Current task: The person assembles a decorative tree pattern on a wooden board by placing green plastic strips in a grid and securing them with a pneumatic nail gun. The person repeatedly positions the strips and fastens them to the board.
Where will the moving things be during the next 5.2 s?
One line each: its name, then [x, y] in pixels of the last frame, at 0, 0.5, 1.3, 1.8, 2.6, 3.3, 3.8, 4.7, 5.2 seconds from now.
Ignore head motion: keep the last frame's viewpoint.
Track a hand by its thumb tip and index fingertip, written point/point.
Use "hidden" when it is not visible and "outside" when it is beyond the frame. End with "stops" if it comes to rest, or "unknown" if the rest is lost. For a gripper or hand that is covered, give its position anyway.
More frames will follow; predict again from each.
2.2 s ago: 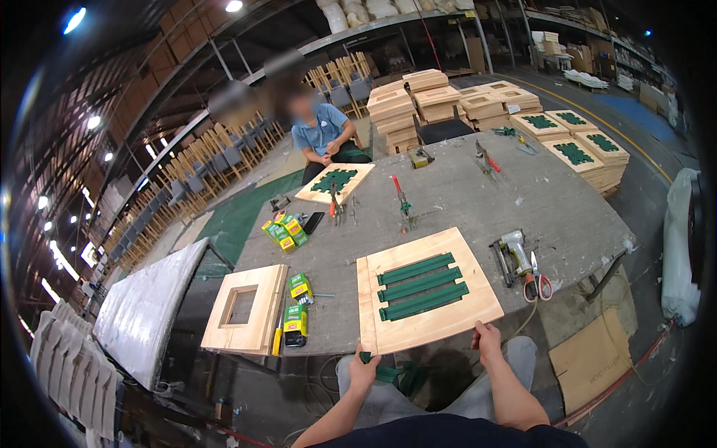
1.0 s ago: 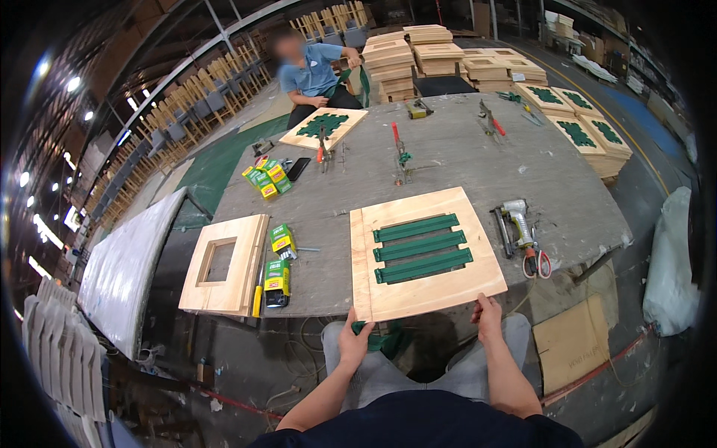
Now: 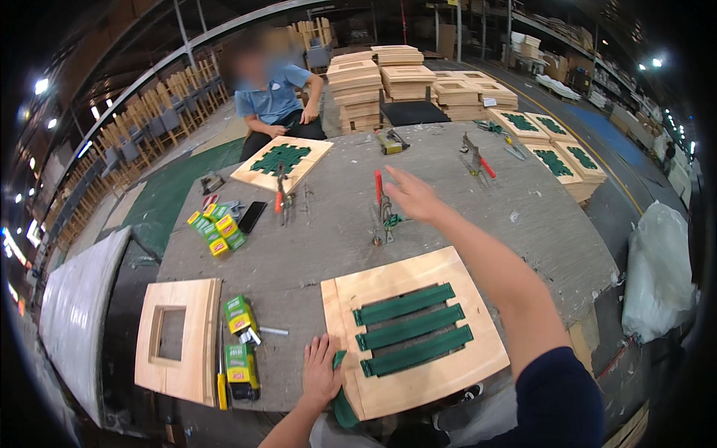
long green webbing strap: [343, 401] [344, 397] [343, 398] [345, 398] [388, 420] [405, 383] [395, 358] [401, 346] [393, 362]
toggle clamp with red handle: [383, 208] [399, 235] [388, 226] stops
left hand: [343, 362]/[333, 338] [347, 372]/[340, 346] [346, 365]/[338, 339] [343, 354]/[337, 335] [386, 397]/[394, 382] [393, 357]/[387, 350] [395, 351]/[391, 347] [382, 313]/[382, 296] [382, 308]/[378, 304]
right hand: [387, 187]/[389, 170] [358, 182]/[368, 175] [478, 344]/[474, 332] [475, 347]/[475, 336] [404, 447]/[400, 443] [424, 405]/[420, 392] [405, 350]/[389, 360] [412, 380]/[398, 383] [403, 315]/[383, 321]

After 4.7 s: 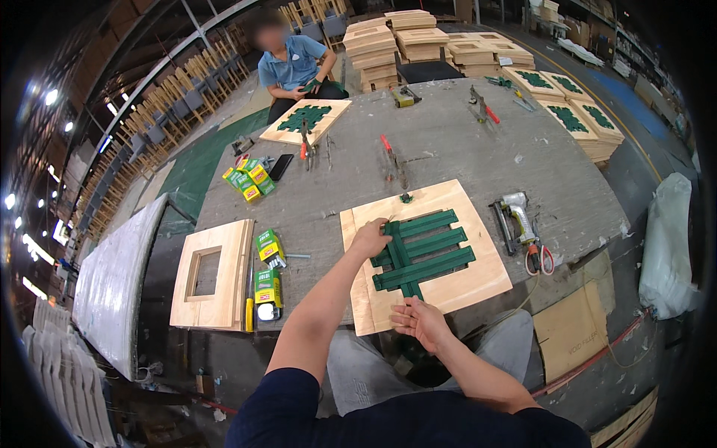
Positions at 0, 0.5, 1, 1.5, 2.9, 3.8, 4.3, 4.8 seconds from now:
long green webbing strap: [403, 267] [397, 284] [399, 294] [391, 259] [400, 269] [398, 262] [394, 262] [400, 271]
left hand: [386, 238]/[386, 223] [386, 234]/[383, 231] [375, 224]/[374, 228] [378, 226]/[379, 222] [378, 226]/[375, 217] [425, 320]/[431, 305] [414, 318]/[419, 305] [383, 238]/[380, 223]
right hand: [412, 296]/[401, 302] [403, 236]/[386, 243] [395, 238]/[384, 247] [387, 296]/[389, 293] [387, 219]/[387, 215] stops

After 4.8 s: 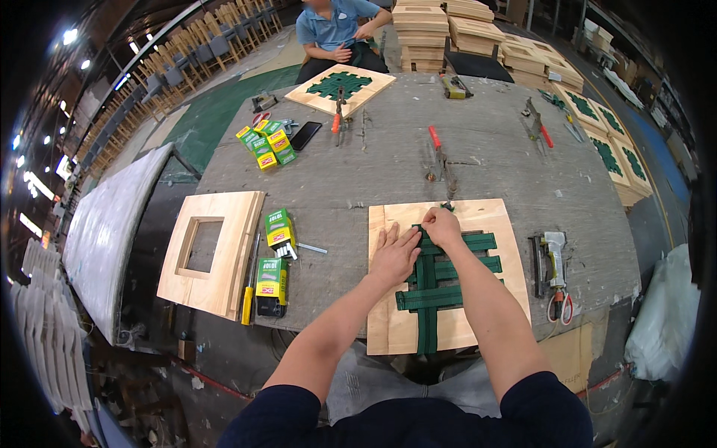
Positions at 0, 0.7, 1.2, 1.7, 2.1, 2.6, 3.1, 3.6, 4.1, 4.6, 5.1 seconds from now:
silver pneumatic nail gun: [549, 261] [554, 264] [553, 255] [462, 247] [442, 236] [440, 235] [432, 236] [433, 236] [439, 239] [483, 251] [518, 258]
left hand: [419, 249]/[419, 231] [419, 248]/[418, 229] [417, 246]/[417, 228] [421, 247]/[419, 228] [421, 247]/[419, 228] [421, 247]/[419, 230] [416, 245]/[415, 235] [414, 244]/[412, 234] [412, 244]/[410, 234] [410, 242]/[411, 235] [409, 238]/[409, 233]
right hand: [423, 223]/[425, 222] [553, 236]/[558, 237] [551, 254]/[560, 245] [455, 231]/[460, 229] [430, 223]/[436, 224] [426, 224]/[433, 227] [420, 222]/[426, 228] [419, 226]/[425, 230] [423, 225]/[432, 230] [479, 228]/[479, 233] [518, 245]/[528, 245]

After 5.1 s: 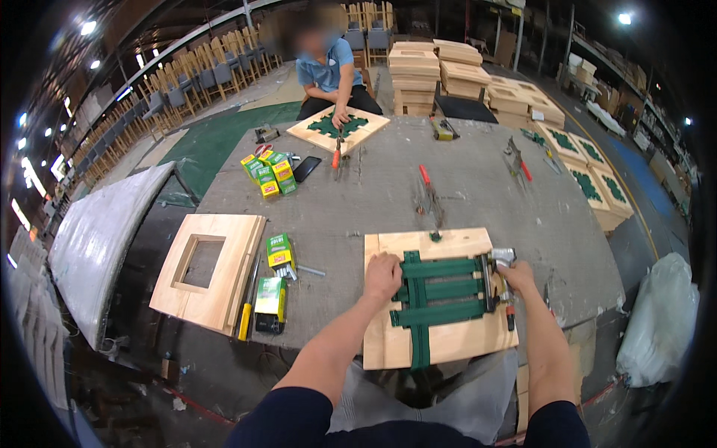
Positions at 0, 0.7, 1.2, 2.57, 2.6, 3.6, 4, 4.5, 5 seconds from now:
long green webbing strap: [418, 307] [407, 322] [414, 356] [418, 354] [418, 354] [418, 340] [410, 339] [408, 342] [421, 342]
left hand: [398, 261]/[398, 257] [410, 365]/[413, 364] [426, 419]/[430, 422] [404, 363]/[429, 347] [405, 363]/[429, 347] [412, 398]/[422, 384] [416, 367]/[413, 358] [414, 362]/[413, 347] [420, 361]/[420, 347]
right hand: [499, 266]/[508, 266] [457, 312]/[449, 309] [424, 348]/[405, 355] [418, 372]/[413, 384] [418, 373]/[413, 384] [413, 366]/[411, 378] [409, 371]/[404, 373] [459, 340]/[457, 342] [499, 269]/[503, 271]

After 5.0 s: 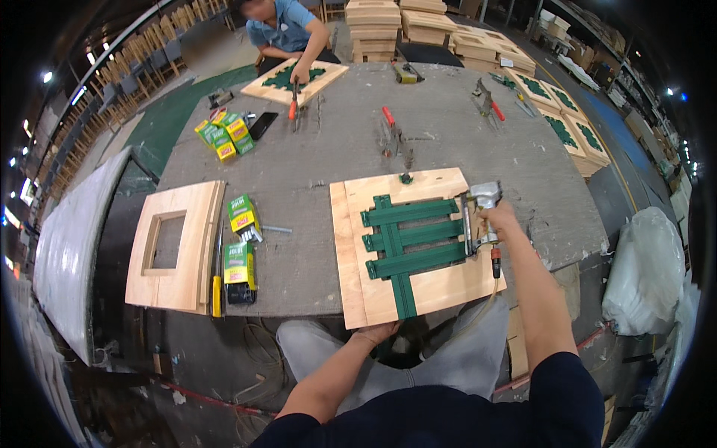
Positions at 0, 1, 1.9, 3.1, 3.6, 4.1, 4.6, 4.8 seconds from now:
long green webbing strap: [402, 293] [406, 293] [409, 282] [383, 284] [381, 291] [379, 290] [397, 288] [402, 289]
silver pneumatic nail gun: [482, 215] [422, 305] [407, 313] [423, 305] [412, 304] [413, 308] [487, 256] [489, 245]
left hand: [404, 314]/[402, 299] [405, 312]/[405, 295] [408, 313]/[405, 300] [390, 240]/[397, 248] [392, 241]/[399, 248] [389, 240]/[396, 248] [407, 296]/[394, 291] [414, 306]/[399, 295]
right hand: [476, 212]/[481, 213] [412, 297]/[414, 302] [399, 308]/[404, 310] [412, 295]/[415, 298] [405, 299]/[410, 303] [407, 296]/[413, 299] [478, 230]/[475, 239] [477, 220]/[483, 230]

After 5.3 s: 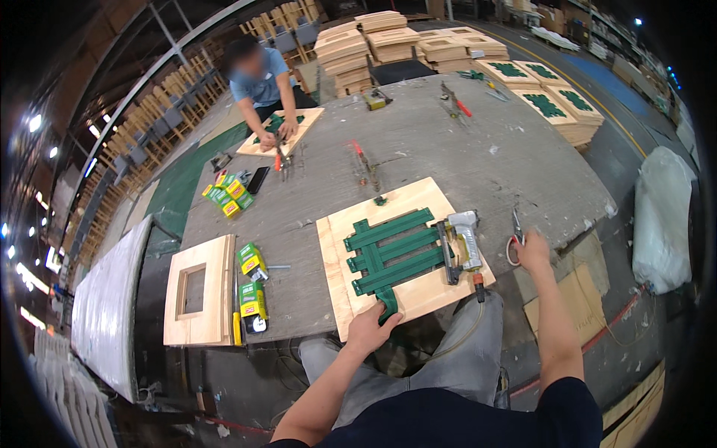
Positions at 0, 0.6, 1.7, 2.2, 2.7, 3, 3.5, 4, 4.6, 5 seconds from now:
long green webbing strap: [387, 302] [359, 311] [368, 313] [367, 335] [358, 329] [339, 333] [355, 300] [413, 302] [416, 277] [414, 266]
silver pneumatic nail gun: [462, 244] [462, 244] [462, 244] [462, 244] [459, 242] [477, 232] stops
red and white scissors: [518, 237] [472, 255] [410, 299] [496, 229] [503, 236] stops
left hand: [399, 314]/[383, 309] [355, 272]/[367, 283] [367, 284]/[378, 294] [369, 338]/[378, 339] [356, 331]/[366, 332] [343, 333]/[351, 334] [352, 294]/[367, 289] [402, 264]/[402, 262] [417, 265]/[410, 262] [409, 254]/[406, 253]
right hand: [514, 244]/[522, 235] [471, 262]/[469, 238] [413, 301]/[405, 287] [498, 234]/[505, 221] [464, 247]/[475, 230] [481, 233]/[491, 219] [404, 303]/[400, 284] [425, 337]/[424, 341] [415, 293]/[415, 283] [421, 258]/[411, 267]

